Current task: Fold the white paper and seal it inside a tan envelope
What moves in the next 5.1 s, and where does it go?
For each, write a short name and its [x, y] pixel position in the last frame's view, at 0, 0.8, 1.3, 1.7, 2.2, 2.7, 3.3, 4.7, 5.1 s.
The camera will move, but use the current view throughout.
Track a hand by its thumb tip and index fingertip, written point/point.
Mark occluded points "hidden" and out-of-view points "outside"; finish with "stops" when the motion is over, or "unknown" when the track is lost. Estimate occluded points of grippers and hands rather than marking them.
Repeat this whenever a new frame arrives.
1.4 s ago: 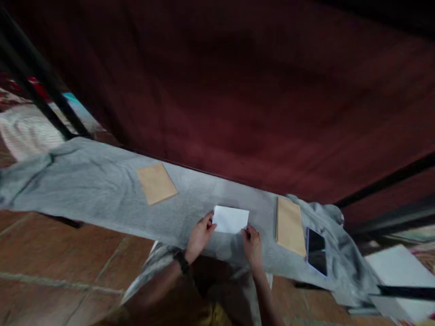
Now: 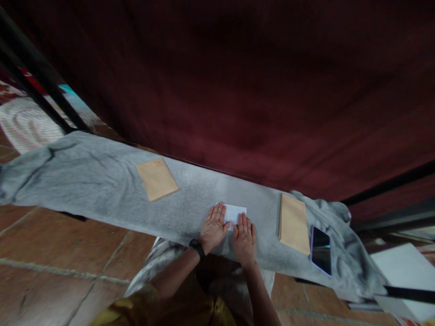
folded white paper: [232, 217] [230, 217] [233, 218] [231, 218] [230, 217] [223, 200] [223, 220] stops
left hand: [229, 223]/[225, 209] [227, 224]/[226, 210] [228, 228]/[227, 213] [220, 229]/[220, 214] [214, 228]/[222, 221] [223, 217]/[223, 220] [228, 235]/[228, 225] [216, 224]/[214, 210] [241, 231]/[243, 220]
right hand: [236, 230]/[240, 216] [228, 220]/[229, 208] [240, 225]/[246, 212] [246, 226]/[251, 215] [234, 234]/[235, 220] [243, 232]/[237, 225] [237, 225]/[236, 218] [239, 237]/[241, 223] [241, 244]/[238, 232]

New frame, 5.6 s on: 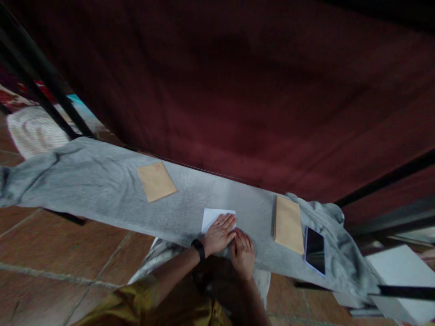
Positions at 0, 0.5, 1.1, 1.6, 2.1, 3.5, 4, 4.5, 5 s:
left hand: [235, 234]/[237, 222] [213, 249]/[218, 232] [236, 230]/[236, 218] [222, 222]/[221, 211] [220, 225]/[218, 211] [219, 225]/[217, 211] [219, 226]/[218, 212] [222, 226]/[222, 214] [222, 226]/[219, 212]
right hand: [236, 244]/[233, 232] [236, 246]/[231, 233] [236, 247]/[233, 234] [236, 247]/[233, 233] [234, 249]/[233, 235] [230, 230]/[228, 220] [229, 228]/[230, 216] stops

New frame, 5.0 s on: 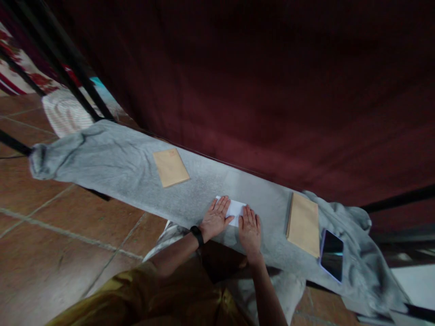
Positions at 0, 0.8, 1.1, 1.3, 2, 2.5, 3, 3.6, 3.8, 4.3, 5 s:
left hand: [233, 218]/[230, 202] [229, 217]/[228, 202] [225, 214]/[222, 199] [223, 214]/[221, 198] [242, 231]/[243, 215] [229, 205]/[232, 200] [225, 208]/[224, 210] [220, 205]/[223, 195] [216, 203]/[222, 193] [237, 225]/[236, 209] [227, 218]/[231, 206]
right hand: [242, 220]/[244, 209] [235, 222]/[240, 209] [238, 225]/[243, 211] [238, 232]/[245, 217] [241, 241]/[239, 229] [242, 240]/[241, 227] [239, 239]/[239, 222] [233, 226]/[226, 232] [241, 224]/[236, 221] [241, 223]/[239, 212] [231, 217]/[232, 206]

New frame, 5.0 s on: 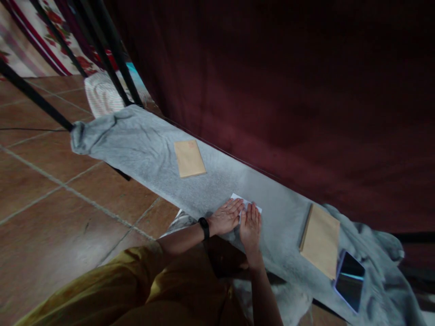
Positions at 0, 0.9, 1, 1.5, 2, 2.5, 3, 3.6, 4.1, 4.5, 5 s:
left hand: [239, 218]/[244, 206] [246, 219]/[249, 208] [245, 219]/[249, 208] [240, 213]/[242, 200] [236, 211]/[237, 197] [238, 216]/[241, 204] [237, 216]/[240, 203] [238, 216]/[240, 202] [244, 226]/[248, 214] [233, 225]/[235, 208] [235, 224]/[237, 209]
right hand: [243, 217]/[246, 206] [249, 221]/[250, 212] [251, 221]/[250, 212] [246, 218]/[248, 207] [248, 217]/[257, 207] [248, 218]/[257, 208] [248, 217]/[257, 208] [250, 221]/[258, 210] [248, 229]/[251, 215] [248, 232]/[255, 219] [244, 229]/[250, 215]

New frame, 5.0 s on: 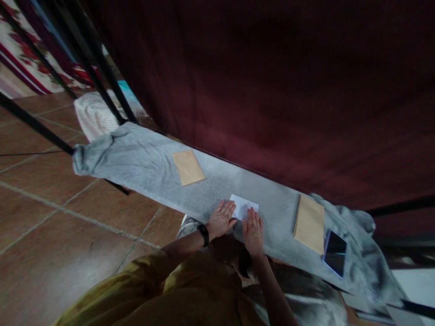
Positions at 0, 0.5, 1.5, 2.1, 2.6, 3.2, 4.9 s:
left hand: [237, 221]/[237, 207] [236, 213]/[239, 200] [240, 211]/[245, 200] [235, 201]/[238, 196] [244, 197]/[242, 198] [240, 204]/[241, 201] [241, 213]/[243, 202]
right hand: [245, 223]/[248, 211] [247, 223]/[252, 212] [246, 211]/[246, 202] [252, 216]/[256, 207] [253, 224]/[252, 210] unknown

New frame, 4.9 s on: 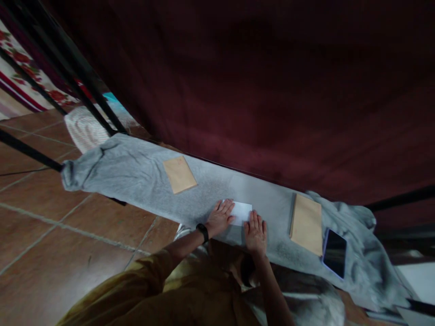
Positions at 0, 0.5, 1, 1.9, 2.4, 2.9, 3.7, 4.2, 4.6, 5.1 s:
folded white paper: [237, 213] [236, 214] [249, 207] [240, 214] [236, 218] [242, 211] stops
tan envelope: [179, 175] [179, 175] [179, 175] [178, 175] [194, 191] [213, 206] [221, 221] stops
left hand: [235, 218]/[237, 207] [233, 204]/[231, 201] [232, 207]/[229, 199] [189, 194]/[193, 187] [203, 209]/[210, 204] [224, 232]/[232, 226] [222, 235]/[237, 213] [227, 234]/[239, 213] [225, 242]/[238, 217] [213, 235]/[226, 209]

